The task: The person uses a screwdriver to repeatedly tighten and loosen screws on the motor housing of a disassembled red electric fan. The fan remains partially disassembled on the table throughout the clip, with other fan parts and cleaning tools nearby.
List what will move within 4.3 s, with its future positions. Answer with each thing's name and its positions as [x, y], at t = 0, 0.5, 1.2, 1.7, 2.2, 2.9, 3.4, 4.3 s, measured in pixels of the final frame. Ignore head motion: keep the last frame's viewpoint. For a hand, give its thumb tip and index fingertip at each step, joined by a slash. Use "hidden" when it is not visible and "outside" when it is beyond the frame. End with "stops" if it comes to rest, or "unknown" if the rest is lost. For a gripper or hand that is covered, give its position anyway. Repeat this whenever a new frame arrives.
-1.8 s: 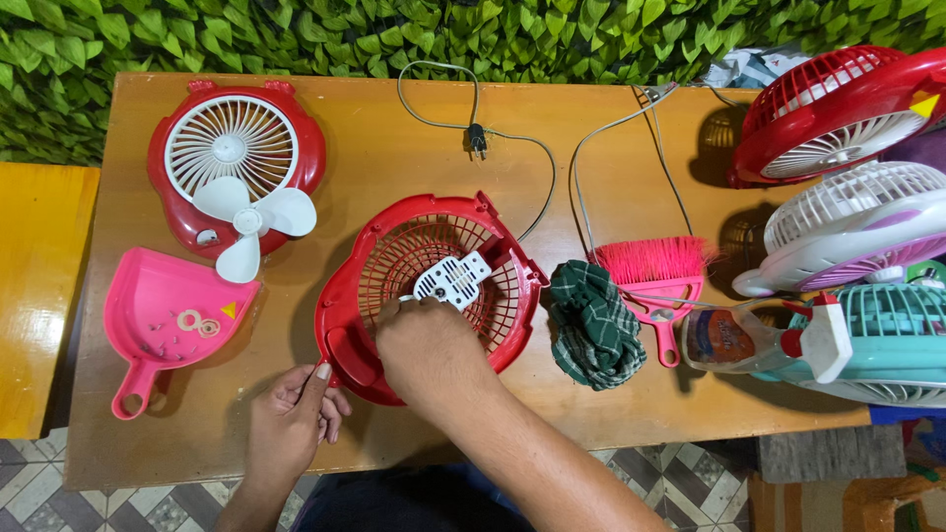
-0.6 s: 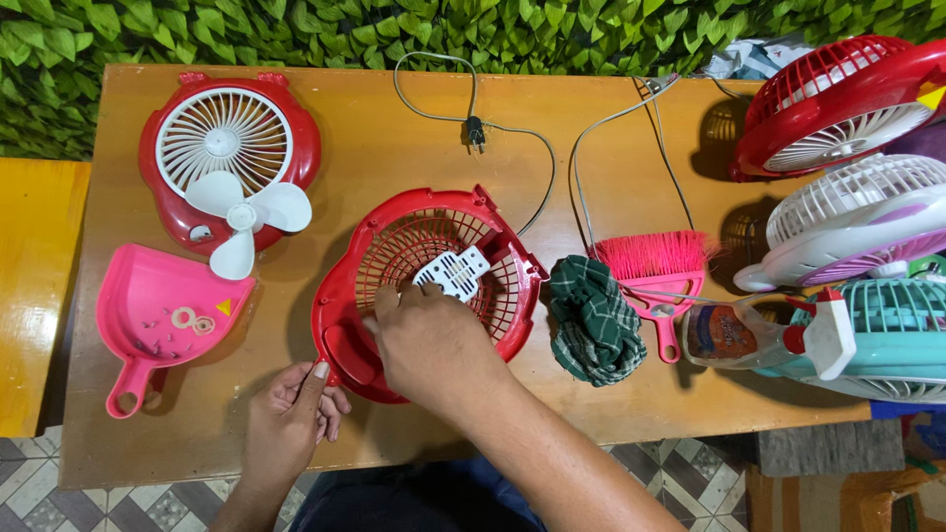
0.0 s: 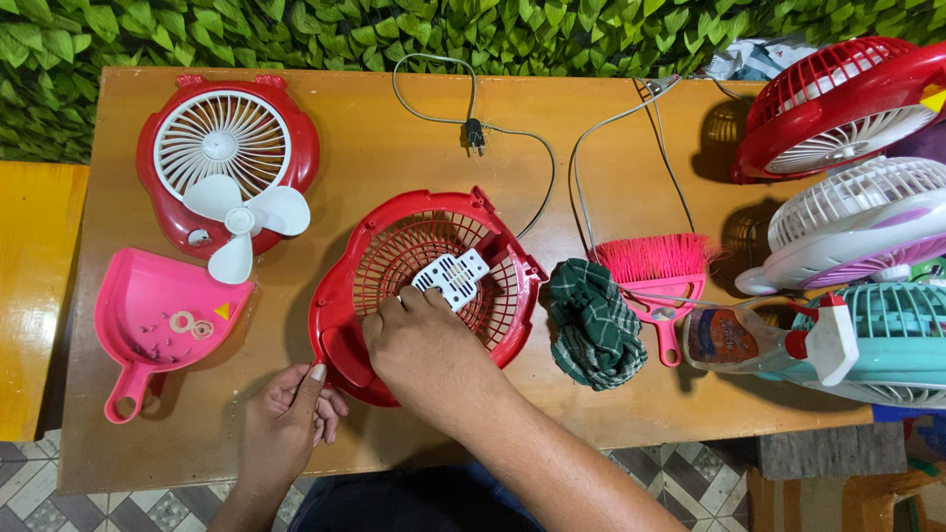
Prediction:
right hand: [392, 355]/[387, 335] [398, 353]/[393, 332] [401, 355]/[396, 332] [406, 345]/[398, 321] [406, 338]/[410, 328] [375, 343]/[379, 319] [402, 347]/[402, 333] [390, 343]/[392, 326]

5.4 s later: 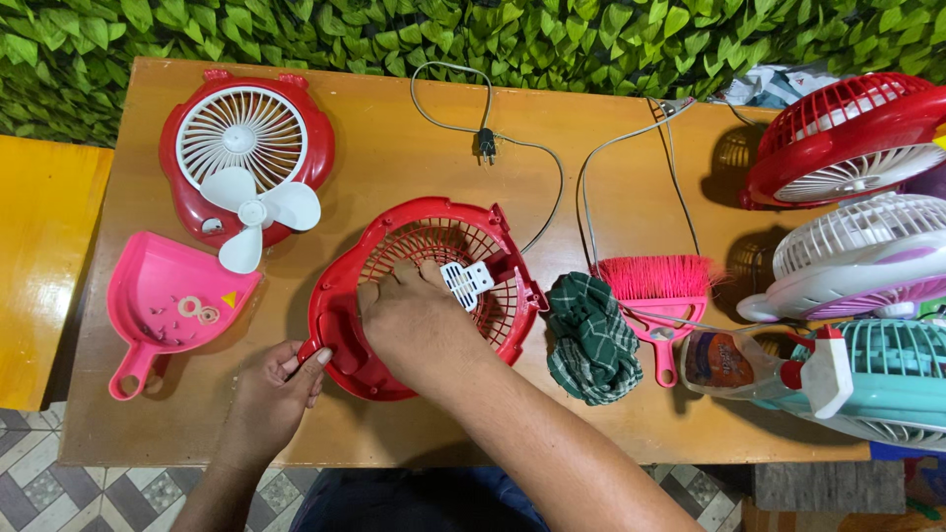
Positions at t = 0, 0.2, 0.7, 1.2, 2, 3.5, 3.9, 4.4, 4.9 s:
red fan rear housing with white motor: [426, 296] [424, 295] [425, 297] [426, 294] [418, 295] [416, 292] [411, 293] stops
yellow and black screwdriver: hidden hidden [459, 312] [583, 399] [557, 408] stops
left hand: [328, 357]/[323, 375] [326, 356]/[321, 374] [346, 349]/[329, 316] [383, 319]/[390, 313] [393, 328]/[400, 314] [380, 325]/[387, 313] [379, 323]/[386, 314] [375, 312]/[378, 304] [380, 304]/[380, 302]
right hand: [381, 319]/[382, 302] [367, 335]/[384, 305] [455, 320]/[457, 306] [582, 399]/[579, 384] [555, 405]/[552, 393] stops

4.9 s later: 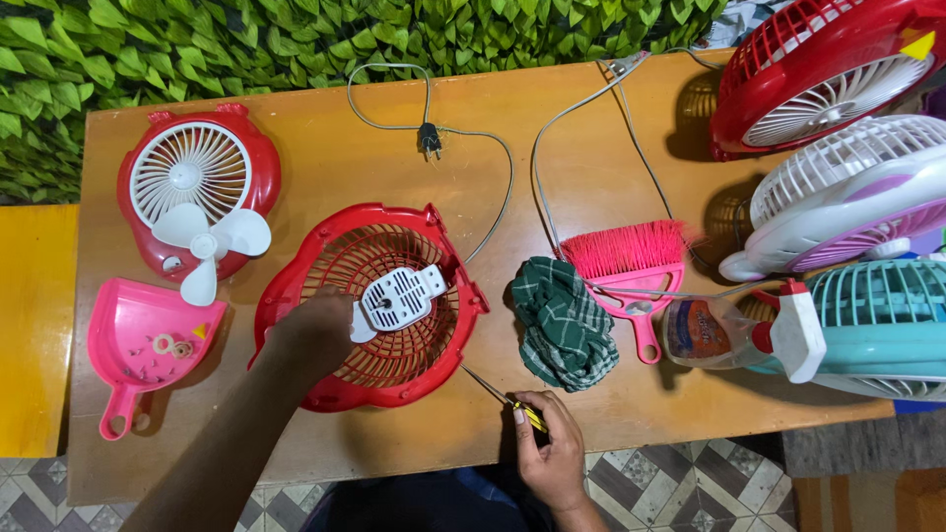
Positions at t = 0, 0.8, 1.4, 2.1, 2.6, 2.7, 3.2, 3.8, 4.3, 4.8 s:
yellow and black screwdriver: [522, 411] [521, 411] [522, 411] [522, 409] [544, 409] [581, 404] [444, 287] [339, 313] [326, 322] [328, 320]
left hand: [345, 324]/[346, 321] [355, 330]/[353, 328] [351, 337]/[351, 324] [354, 333]/[353, 325] [349, 333]/[342, 328] [342, 320]/[340, 320] [266, 370]/[283, 365] [288, 368]/[304, 381] [294, 373]/[309, 382] [295, 376]/[309, 382]
right hand: [521, 411]/[520, 397] [521, 413]/[521, 399] [521, 413]/[520, 399] [520, 412]/[522, 397] [535, 405]/[538, 394] [569, 400]/[567, 394] [442, 302]/[454, 285] [326, 325]/[343, 308] [321, 337]/[329, 316] [325, 335]/[335, 316]

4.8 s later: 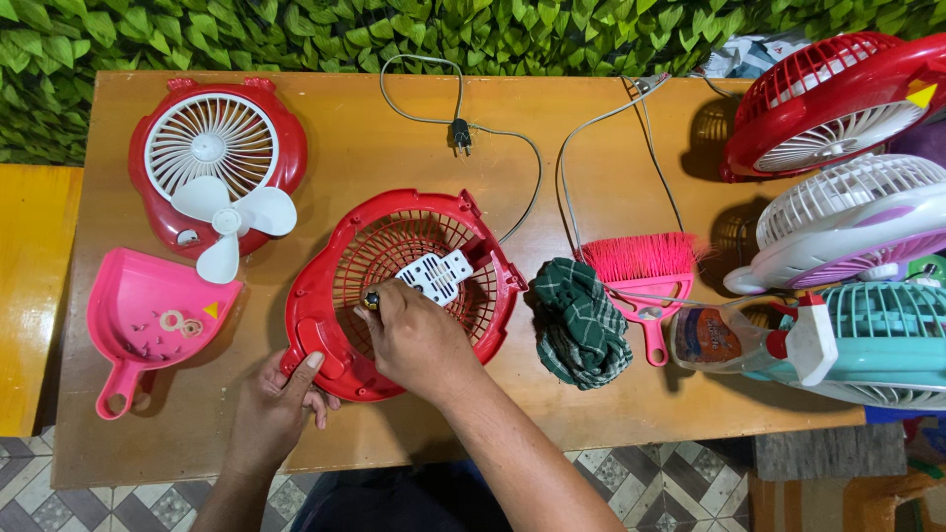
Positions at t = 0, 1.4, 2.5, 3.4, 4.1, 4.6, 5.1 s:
yellow and black screwdriver: [370, 300] hidden hidden [601, 322] [514, 275] [515, 286] [477, 290]
left hand: [317, 358]/[328, 364] [321, 361]/[332, 366] [321, 362]/[330, 367] [365, 333]/[373, 312] [366, 330]/[371, 316] [363, 310]/[346, 303] [198, 361]/[198, 364]
right hand: [365, 315]/[377, 297] [382, 340]/[385, 311] [363, 345]/[375, 315] [624, 304]/[610, 309] [508, 262]/[517, 275] [508, 273]/[518, 289] [466, 284]/[482, 283]

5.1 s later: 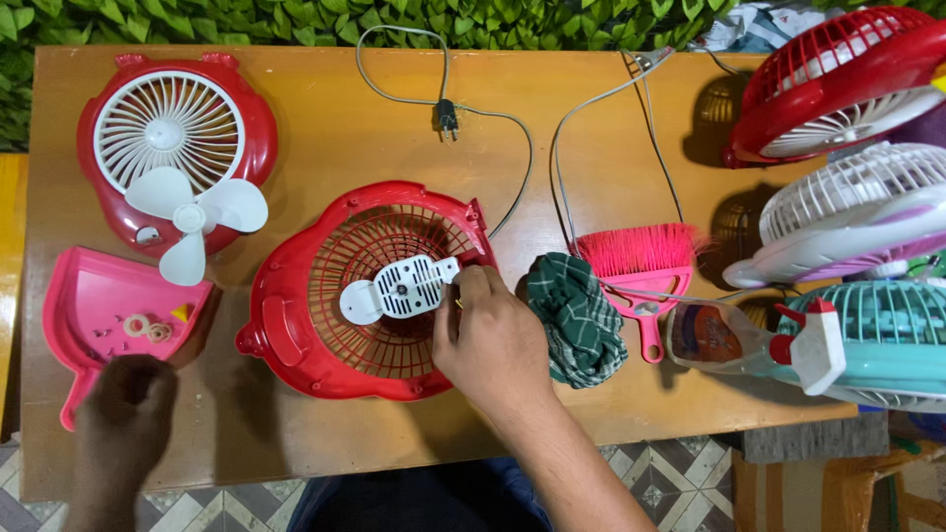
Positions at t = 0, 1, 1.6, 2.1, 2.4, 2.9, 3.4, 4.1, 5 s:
yellow and black screwdriver: [458, 301] [352, 281] [436, 310] [529, 342] [547, 351] [551, 359] [366, 402] [374, 329] [471, 304]
left hand: [162, 376]/[163, 378] [294, 344]/[304, 375] [269, 359]/[292, 379] [73, 352]/[73, 355] [99, 332]/[104, 332] [99, 329]/[99, 336] [299, 404]/[296, 381] [304, 366]/[301, 347] [334, 356]/[348, 351]
right hand: [446, 295]/[463, 293] [362, 313]/[363, 283] [354, 317]/[345, 280] [493, 316]/[497, 309] [515, 327]/[519, 320] [524, 335]/[525, 328] [336, 402]/[349, 382] [350, 325]/[343, 330] [462, 294]/[448, 300]

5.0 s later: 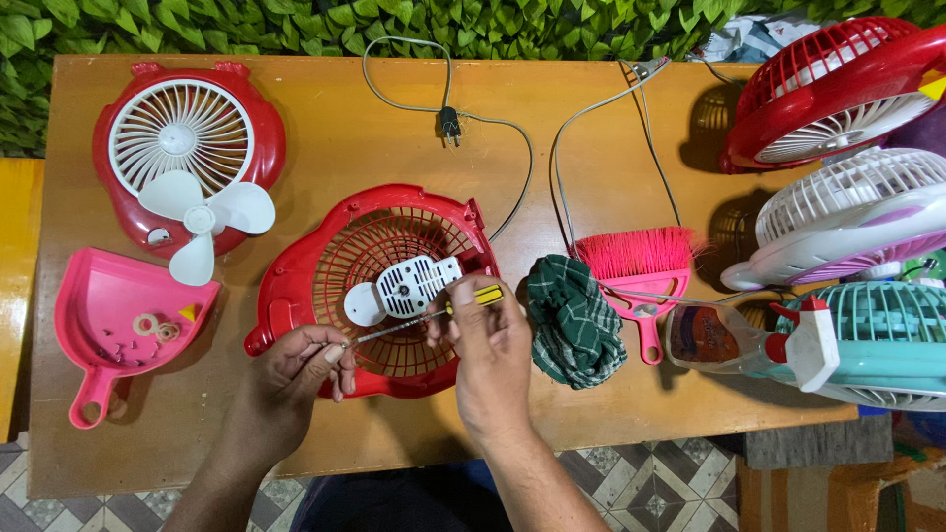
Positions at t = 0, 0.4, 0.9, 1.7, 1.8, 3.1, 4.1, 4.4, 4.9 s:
yellow and black screwdriver: [470, 300] [461, 301] [453, 301] [435, 290] [436, 289] [450, 286] [430, 283] [357, 303] [335, 328]
left hand: [334, 351]/[348, 347] [335, 349]/[347, 343] [337, 348]/[350, 342] [336, 343]/[347, 333] [338, 340]/[347, 330] [336, 329]/[343, 321] [344, 316]/[344, 302] [317, 317]/[317, 302] [308, 313]/[325, 312]
right hand: [462, 290]/[448, 296] [444, 301]/[439, 299] [438, 299]/[431, 297] [417, 298]/[412, 295] [417, 297]/[411, 294] [432, 289]/[426, 284] [414, 280]/[406, 279] [355, 322]/[362, 298] [345, 342]/[344, 312]

